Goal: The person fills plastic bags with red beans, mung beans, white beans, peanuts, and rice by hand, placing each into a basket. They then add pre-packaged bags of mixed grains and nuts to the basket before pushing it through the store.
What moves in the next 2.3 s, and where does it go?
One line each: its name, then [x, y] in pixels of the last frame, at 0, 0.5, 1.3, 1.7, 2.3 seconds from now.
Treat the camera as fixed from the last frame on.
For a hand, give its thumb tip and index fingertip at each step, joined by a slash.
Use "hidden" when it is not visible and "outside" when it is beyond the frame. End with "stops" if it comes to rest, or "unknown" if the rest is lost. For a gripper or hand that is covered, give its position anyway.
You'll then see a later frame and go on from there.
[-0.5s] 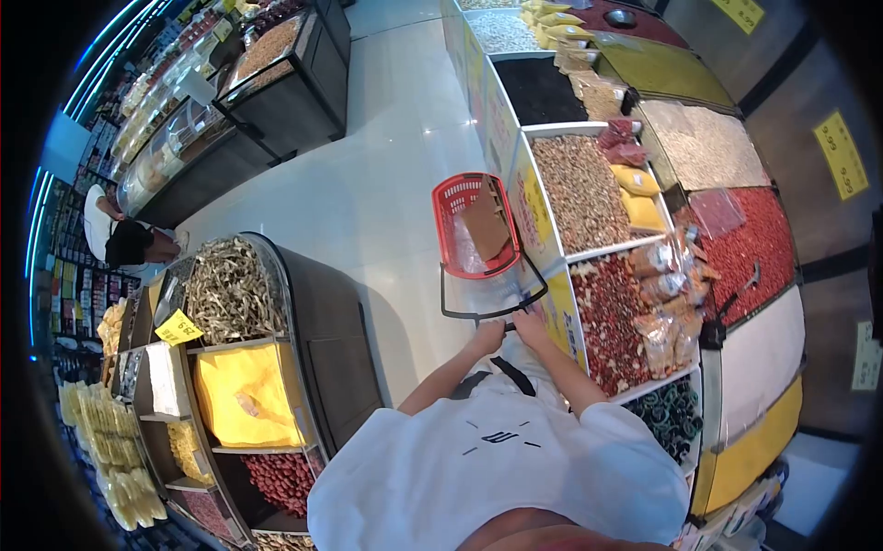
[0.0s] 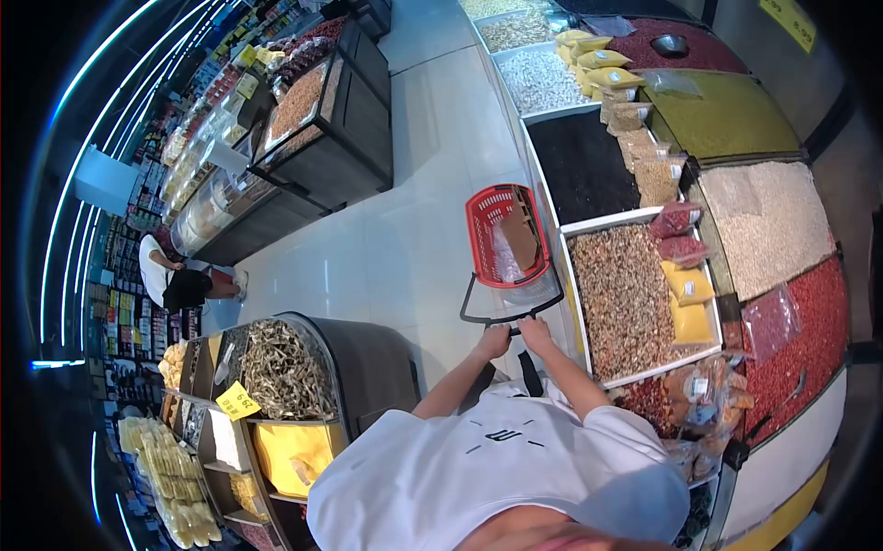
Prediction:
red shopping basket cart with black handle: [506, 237] [475, 158] [454, 72] [446, 48] [432, 25]
left hand: [509, 339]/[507, 334] [493, 244]/[491, 242] [452, 120]/[450, 121] [446, 83]/[445, 83] [429, 52]/[427, 52]
right hand: [525, 329]/[525, 326] [505, 237]/[504, 238] [461, 117]/[461, 120] [454, 81]/[455, 85] [435, 49]/[435, 50]

